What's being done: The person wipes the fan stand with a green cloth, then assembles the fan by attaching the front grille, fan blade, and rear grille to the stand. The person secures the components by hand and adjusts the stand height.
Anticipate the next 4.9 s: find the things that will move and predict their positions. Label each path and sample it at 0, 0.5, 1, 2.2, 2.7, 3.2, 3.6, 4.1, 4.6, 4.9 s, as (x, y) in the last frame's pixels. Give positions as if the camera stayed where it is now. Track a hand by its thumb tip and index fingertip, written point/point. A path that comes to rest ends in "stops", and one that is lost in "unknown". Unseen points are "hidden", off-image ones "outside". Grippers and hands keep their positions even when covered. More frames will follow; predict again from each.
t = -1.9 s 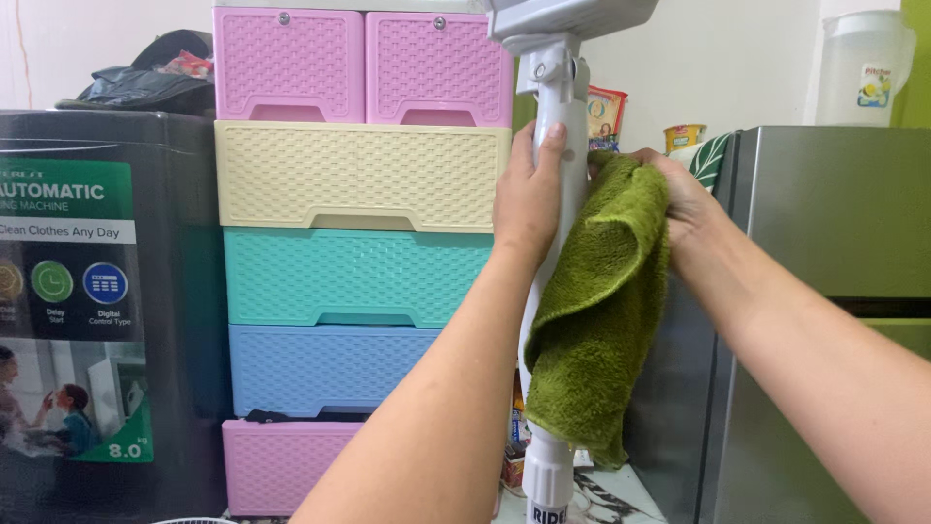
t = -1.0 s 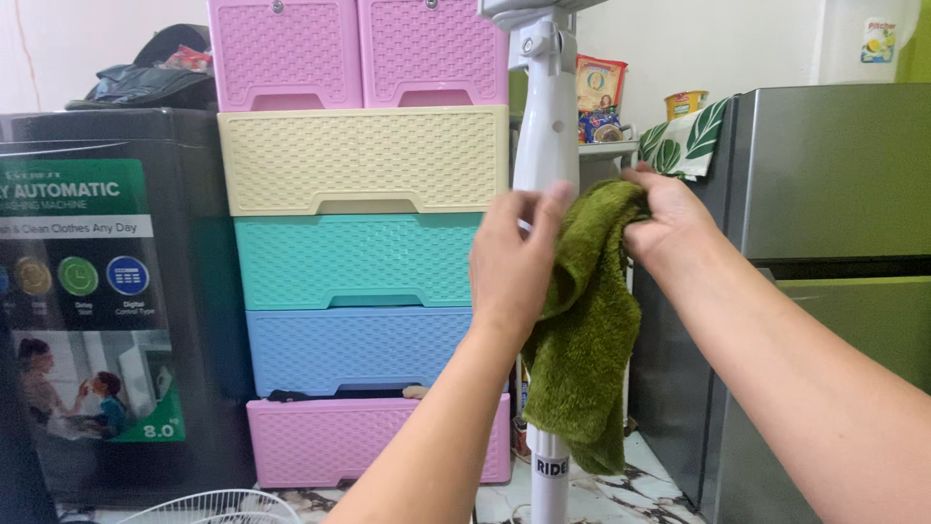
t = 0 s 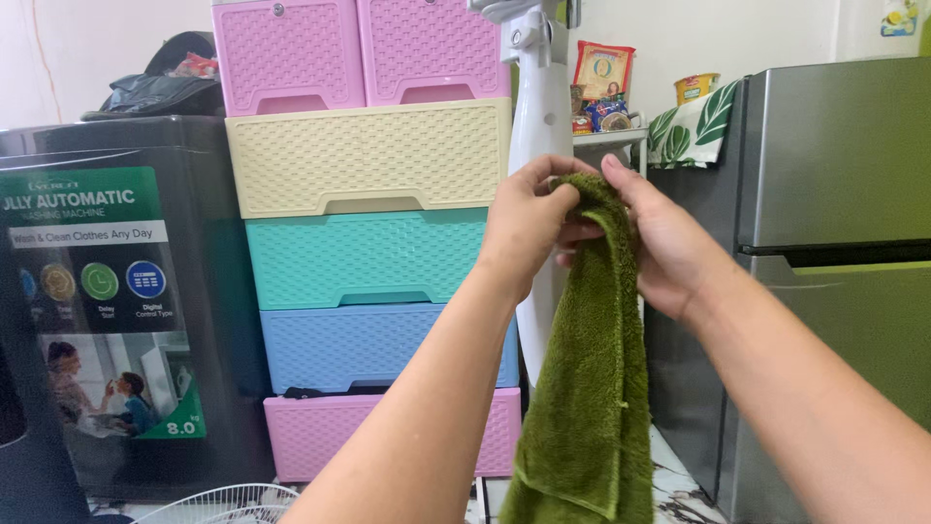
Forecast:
green cloth: (589, 364) (640, 356) (636, 351) (654, 318) (637, 311) (642, 320) (627, 319) (632, 308) (610, 312) (645, 308)
left hand: (571, 194)/(585, 177) (568, 142)/(580, 135) (566, 133)/(570, 128) (558, 136)/(527, 122) (579, 120)/(532, 104) (549, 110)/(526, 100) (562, 110)/(526, 107) (549, 108)/(537, 106) (568, 111)/(531, 114) (577, 108)/(532, 112)
right hand: (609, 167)/(566, 195) (610, 155)/(593, 165) (604, 150)/(596, 155) (590, 116)/(613, 112) (586, 106)/(614, 96) (570, 123)/(579, 109) (572, 120)/(582, 107) (568, 103)/(589, 94) (574, 121)/(587, 106) (580, 127)/(591, 97)

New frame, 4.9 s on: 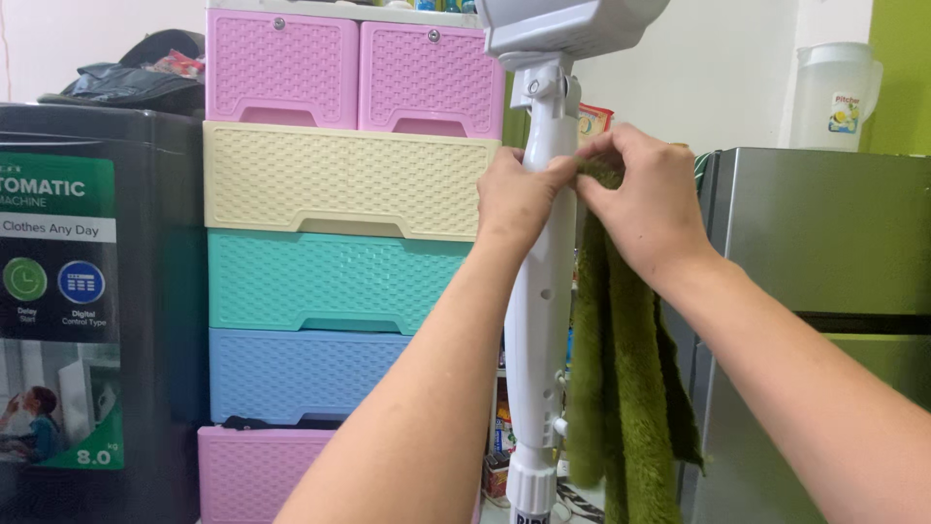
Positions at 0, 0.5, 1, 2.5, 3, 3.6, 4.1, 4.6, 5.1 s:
green cloth: (626, 357) (593, 359) (561, 364) (563, 359) (592, 359) (565, 347) (528, 352) (589, 366) (564, 353)
left hand: (572, 163)/(528, 160) (546, 166)/(538, 154) (555, 162)/(535, 157) (554, 180)/(536, 178) (546, 169)/(517, 174) (533, 177)/(535, 174) (539, 176)/(523, 166) (547, 164)/(519, 170) (532, 174)/(534, 166)
right hand: (576, 180)/(587, 155) (570, 158)/(583, 157) (564, 153)/(575, 154) (566, 170)/(585, 166) (557, 188)/(568, 170) (547, 162)/(564, 163) (550, 164)/(564, 169) (557, 183)/(573, 166) (550, 161)/(561, 157)

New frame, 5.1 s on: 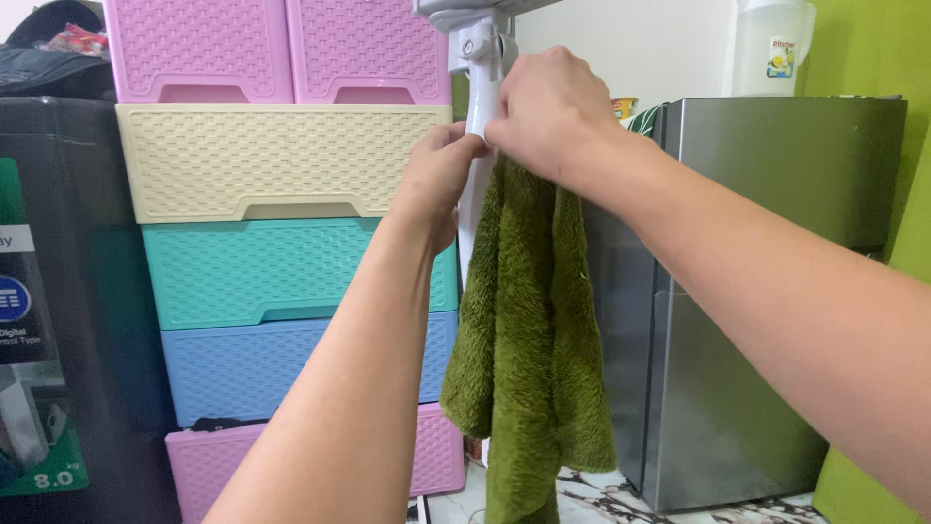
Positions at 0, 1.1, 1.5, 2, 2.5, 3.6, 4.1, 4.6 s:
green cloth: (529, 327) (495, 328) (545, 340) (552, 334) (513, 330) (554, 384) (542, 448) (572, 430)
left hand: (483, 142)/(486, 133) (490, 141)/(484, 136) (494, 130)/(485, 129) (499, 128)/(485, 133) (490, 145)/(493, 129) (500, 133)/(489, 127) (492, 164)/(470, 135) (510, 223)/(494, 232)
right hand: (500, 127)/(512, 122) (505, 131)/(499, 144) (502, 130)/(517, 127) (511, 135)/(525, 128) (506, 126)/(526, 134) (558, 160)/(559, 166) (506, 270)/(514, 264) (559, 259)/(546, 247)

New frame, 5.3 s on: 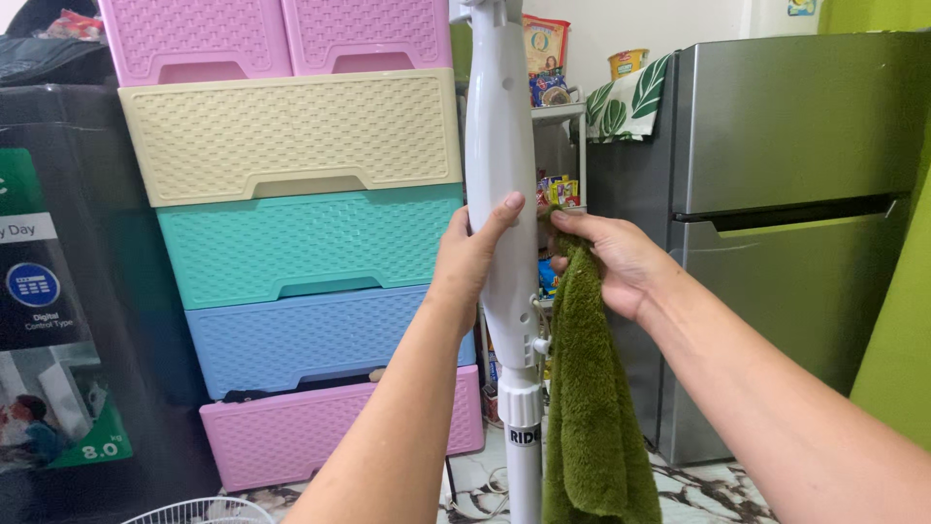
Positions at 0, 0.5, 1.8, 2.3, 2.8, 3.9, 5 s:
green cloth: (594, 386) (582, 391) (575, 379) (587, 388) (601, 366) stops

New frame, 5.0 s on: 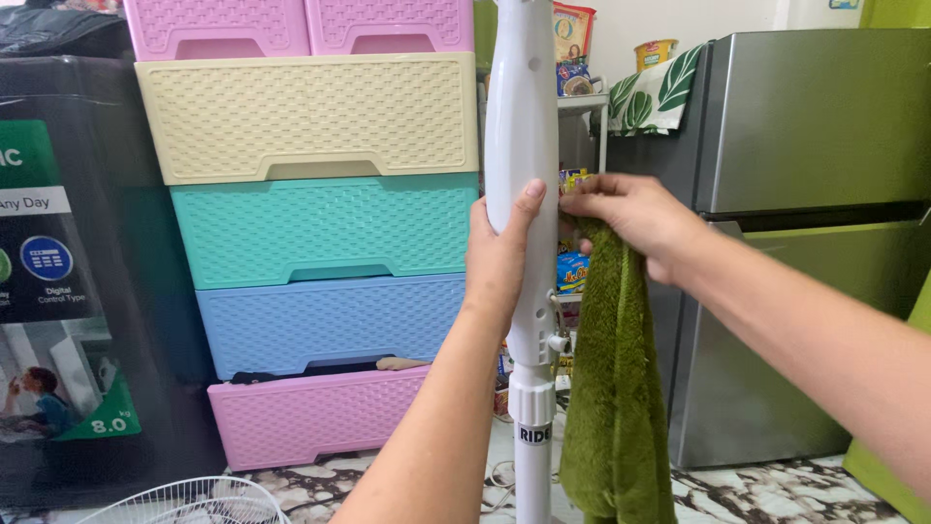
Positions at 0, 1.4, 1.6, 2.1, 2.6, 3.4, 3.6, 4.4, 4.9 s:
green cloth: (614, 371) (564, 373) (573, 385) (603, 397) (562, 400) (577, 403) (589, 399) (558, 381) (538, 383)
left hand: (536, 184)/(515, 195) (536, 190)/(513, 195) (532, 189)/(516, 197) (520, 187)/(517, 188) (521, 190)/(514, 190) (524, 210)/(506, 196) (532, 213)/(507, 197) (516, 214)/(513, 196) (526, 211)/(509, 198)
right hand: (568, 202)/(567, 204) (586, 210)/(591, 220) (590, 213)/(594, 224) (566, 217)/(581, 215) (539, 221)/(547, 207) (540, 236)/(547, 215) (550, 230)/(554, 205) (536, 208)/(548, 212) (543, 208)/(540, 210)

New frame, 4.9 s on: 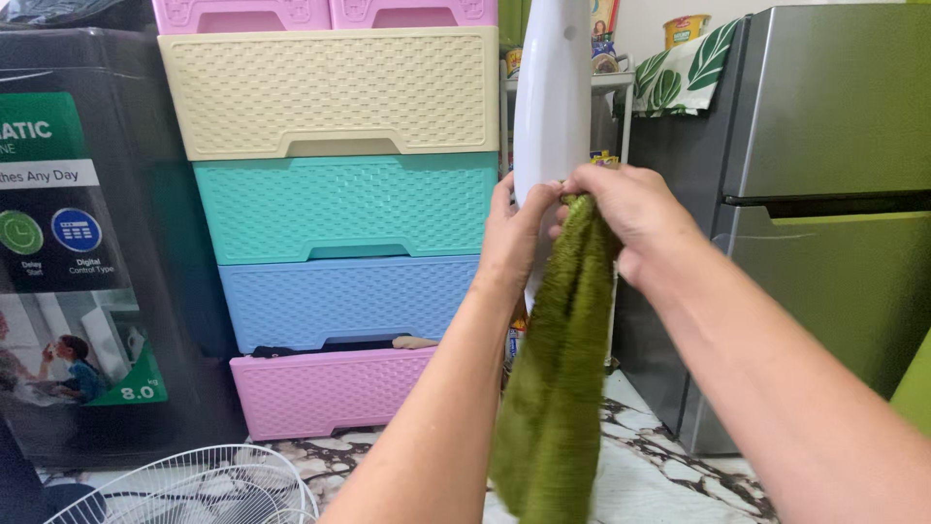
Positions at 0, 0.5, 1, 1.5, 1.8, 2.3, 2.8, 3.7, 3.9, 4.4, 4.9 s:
green cloth: (559, 364) (630, 376) (645, 365) (559, 359) (563, 369) (656, 338) (609, 364) (589, 367) (617, 392) (588, 407) (560, 404)
left hand: (552, 186)/(533, 172) (576, 187)/(520, 169) (558, 179)/(526, 169) (552, 187)/(526, 171) (564, 176)/(529, 169) (566, 182)/(521, 174) (551, 186)/(527, 168) (544, 207)/(532, 167) (532, 219)/(519, 184) (606, 317)/(585, 309) (556, 280)/(543, 289)
right hand: (571, 182)/(568, 184) (577, 203)/(597, 177) (578, 181)/(590, 173) (568, 174)/(573, 183) (570, 176)/(573, 185) (583, 197)/(591, 173) (572, 182)/(585, 176) (584, 190)/(584, 198) (599, 220)/(600, 228) (639, 219)/(630, 238) (621, 292)/(632, 284)

